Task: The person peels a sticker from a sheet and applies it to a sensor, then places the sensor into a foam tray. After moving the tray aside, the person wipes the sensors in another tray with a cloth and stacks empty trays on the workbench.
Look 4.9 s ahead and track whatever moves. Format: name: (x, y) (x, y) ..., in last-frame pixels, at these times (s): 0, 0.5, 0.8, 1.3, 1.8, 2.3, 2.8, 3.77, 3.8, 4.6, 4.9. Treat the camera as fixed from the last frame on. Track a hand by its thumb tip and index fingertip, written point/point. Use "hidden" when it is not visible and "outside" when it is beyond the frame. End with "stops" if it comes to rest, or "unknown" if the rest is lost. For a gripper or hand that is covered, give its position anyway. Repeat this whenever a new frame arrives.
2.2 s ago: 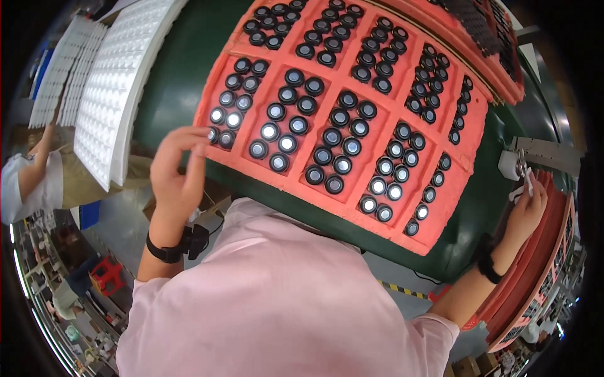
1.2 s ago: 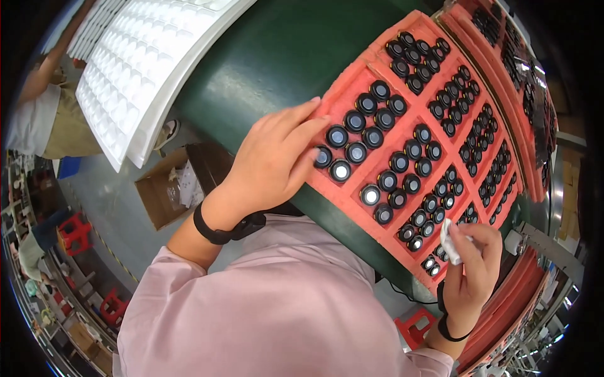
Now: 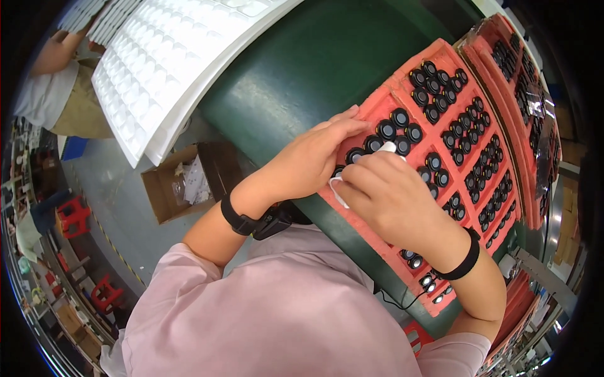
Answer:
small white wiping cloth: (385, 149) (367, 170) (385, 157) (408, 119) (394, 172) (416, 135) (445, 153) (413, 201) (415, 200) (426, 224) (446, 182)
left hand: (336, 151)/(365, 126) (342, 155)/(371, 128) (340, 157)/(371, 130) (329, 153)/(367, 130) (334, 151)/(368, 129) (333, 149)/(367, 122) (384, 129)/(393, 101) (347, 235)/(356, 230) (348, 235)/(357, 230) (344, 237)/(359, 240) (344, 239)/(358, 235)
right hand: (360, 200)/(348, 184) (380, 177)/(369, 165) (396, 162)/(387, 150) (419, 127)/(410, 117) (371, 214)/(360, 199) (424, 144)/(419, 131) (454, 157)/(449, 142) (387, 241)/(380, 227) (389, 238)/(382, 225) (398, 254)/(392, 238) (452, 196)/(447, 179)

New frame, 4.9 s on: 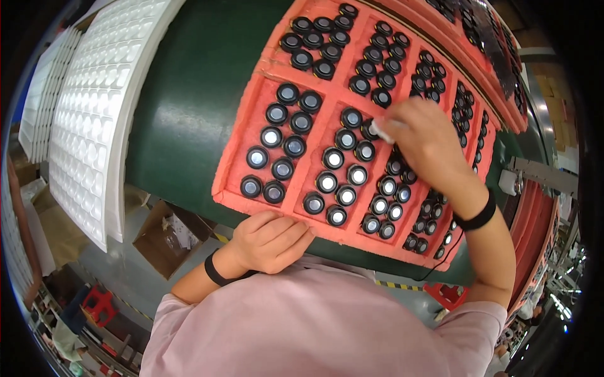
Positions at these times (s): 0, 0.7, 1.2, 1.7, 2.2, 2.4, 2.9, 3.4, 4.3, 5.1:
small white wiping cloth: (381, 130) (369, 234) (419, 141) (392, 218) (424, 158) (407, 185) (387, 219) (395, 219) (419, 218) (412, 220)
thin stack of empty white plastic trays: (94, 106) (94, 106) (94, 106) (94, 106) (94, 106) (94, 106) (94, 106) (94, 106) (118, 109) (124, 97)
left hand: (298, 238)/(308, 230) (291, 234)/(306, 228) (286, 234)/(304, 229) (287, 230)/(303, 227) (287, 230)/(302, 228) (290, 229)/(304, 226) (318, 217)/(325, 212) (317, 210)/(322, 204) (123, 200)/(126, 184) (142, 216)/(145, 195)
right hand: (397, 142)/(381, 126) (387, 236)/(376, 224) (432, 150)/(421, 136) (403, 232)/(397, 217) (429, 173)/(423, 155) (418, 199)/(413, 181) (397, 229)/(389, 219) (404, 224)/(394, 214) (424, 211)/(415, 207) (419, 221)/(412, 215)

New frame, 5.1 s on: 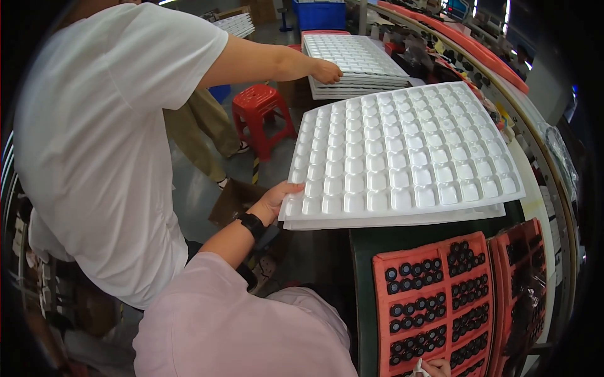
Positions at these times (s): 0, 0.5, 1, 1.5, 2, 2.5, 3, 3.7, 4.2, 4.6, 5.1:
small white wiping cloth: (419, 369) (420, 371) (419, 375) (417, 373) (420, 375) (421, 373) (419, 376) outside outside outside outside
thin stack of empty white plastic trays: (392, 149) (393, 153) (394, 157) (395, 159) (394, 166) (330, 211) (393, 167) stops
single empty white plastic tray: (351, 55) (351, 55) (351, 55) (351, 55) (351, 55) (351, 55) (380, 179) (381, 179) (385, 195) (425, 176) (380, 140)
right hand: (421, 373)/(423, 364) (423, 372)/(424, 363) (423, 375)/(424, 365) (420, 374)/(422, 364) (424, 375)/(425, 365) (424, 373)/(425, 363) (425, 374)/(426, 363) outside/(424, 366) outside/(419, 368) outside/(420, 375) (436, 376)/(438, 365)

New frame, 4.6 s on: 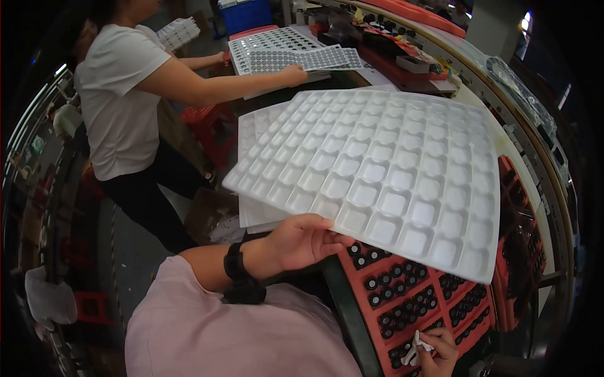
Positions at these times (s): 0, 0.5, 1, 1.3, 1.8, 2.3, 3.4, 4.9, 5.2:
small white wiping cloth: (416, 348) (428, 335) (432, 337) (429, 340) (427, 336) (398, 314) (401, 325) (413, 347) (430, 356)
single empty white plastic tray: (382, 165) (339, 139) (332, 154) (329, 153) (376, 156) stops
left hand: (321, 223)/(348, 222) (375, 201)/(386, 202) (336, 222)/(342, 198) (310, 218)/(331, 190) (347, 224)/(369, 204) (374, 268)/(386, 257) (365, 243)/(376, 223) (359, 236)/(371, 220) (358, 233)/(368, 218)
right hand: (422, 344)/(420, 335) (434, 332)/(433, 323) (433, 338)/(434, 326) (431, 345)/(432, 330) (428, 342)/(429, 326) (400, 325)/(402, 311) (401, 334)/(407, 321) (415, 358)/(419, 345) (430, 366)/(433, 351)

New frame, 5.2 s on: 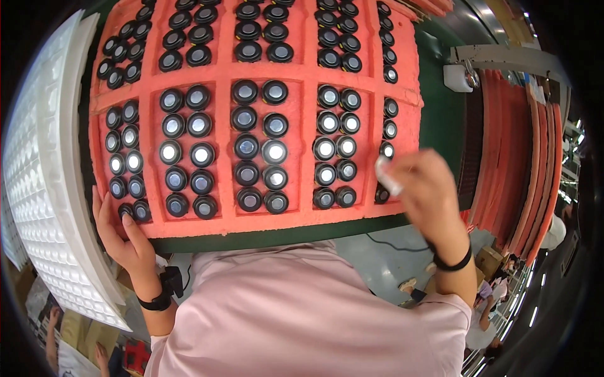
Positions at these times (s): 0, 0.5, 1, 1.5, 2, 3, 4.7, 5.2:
small white wiping cloth: (387, 175) (393, 138) (402, 188) (388, 12) (395, 80) (351, 48) (274, 39) outside
left hand: (121, 214)/(104, 191) (118, 214)/(103, 192) (118, 216)/(93, 194) (122, 216)/(99, 194) stops
right hand: (403, 184)/(384, 169) (409, 145)/(396, 131) (418, 189)/(403, 182) (403, 22)/(386, 8) (412, 82)/(390, 66) (371, 52)/(349, 43) (297, 38)/(272, 36) outside

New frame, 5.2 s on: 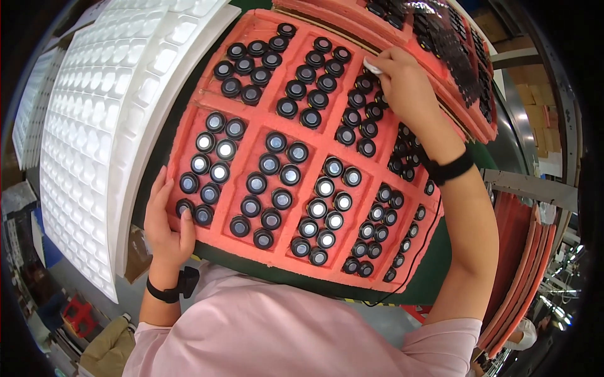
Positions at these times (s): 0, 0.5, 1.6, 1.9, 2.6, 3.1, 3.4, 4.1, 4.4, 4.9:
small white wiping cloth: (372, 66) (344, 136) (323, 58) (298, 117) (283, 115) (280, 61) (252, 104) (230, 109) (242, 57) (237, 65)
left hand: (182, 207)/(170, 178) (184, 211)/(172, 180) (189, 213)/(176, 183) (187, 214)/(175, 184) (190, 215)/(176, 184) (194, 215)/(179, 185) (193, 215)/(178, 185) (198, 215)/(182, 185) stops
right hand: (380, 76)/(369, 65) (355, 139)/(344, 130) (334, 56)/(324, 49) (319, 112)/(295, 103) (303, 115)/(278, 107) (298, 59)/(279, 52) (270, 106)/(245, 97) (249, 103)/(225, 96) (255, 53)/(235, 47) (252, 60)/(231, 58)

